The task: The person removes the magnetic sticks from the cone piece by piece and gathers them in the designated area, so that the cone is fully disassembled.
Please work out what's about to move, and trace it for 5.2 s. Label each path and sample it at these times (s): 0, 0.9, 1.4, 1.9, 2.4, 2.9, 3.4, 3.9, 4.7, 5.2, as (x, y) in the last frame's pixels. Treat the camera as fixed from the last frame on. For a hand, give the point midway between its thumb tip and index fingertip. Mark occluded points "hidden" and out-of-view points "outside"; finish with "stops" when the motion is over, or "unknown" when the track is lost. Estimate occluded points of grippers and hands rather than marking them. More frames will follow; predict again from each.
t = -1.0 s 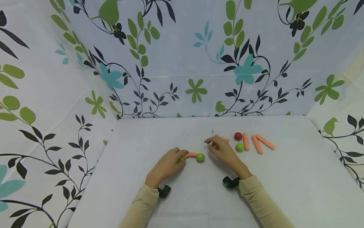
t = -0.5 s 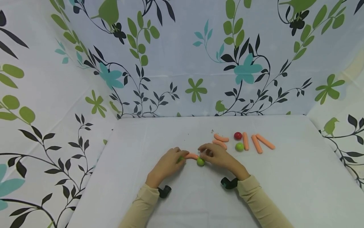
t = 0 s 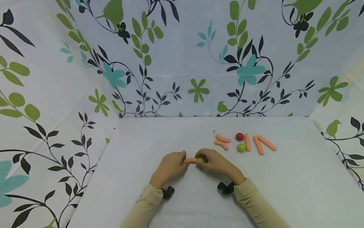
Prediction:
green ball: (200, 161) (209, 152) (213, 150) (219, 138) (223, 133) stops
curved peach magnetic stick: (190, 160) (190, 161) (190, 161) (190, 160) (191, 159) (188, 154) (191, 156) (191, 156) (196, 163) (200, 163)
right hand: (193, 161) (204, 154) (208, 150) (214, 139) (219, 131) (217, 133) (218, 132) (221, 136) (212, 153) (205, 162)

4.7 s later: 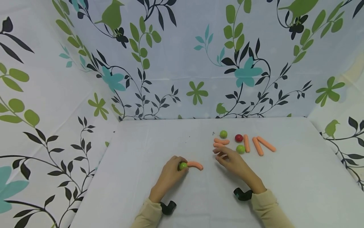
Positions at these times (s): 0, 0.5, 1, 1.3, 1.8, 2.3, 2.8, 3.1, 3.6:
curved peach magnetic stick: (195, 165) (200, 165) (204, 165) (206, 164) (211, 167) (217, 169) (220, 173) (221, 173) (221, 177)
green ball: (183, 166) (188, 166) (194, 165) (196, 164) (194, 158) (199, 148) (203, 141) (205, 139) (205, 138)
left hand: (184, 166) (189, 165) (195, 165) (197, 164) (195, 158) (199, 147) (203, 140) stops
right hand: (211, 155) (204, 163) (202, 165) (203, 165) (207, 168) (213, 170) (216, 173) (217, 173) (218, 176)

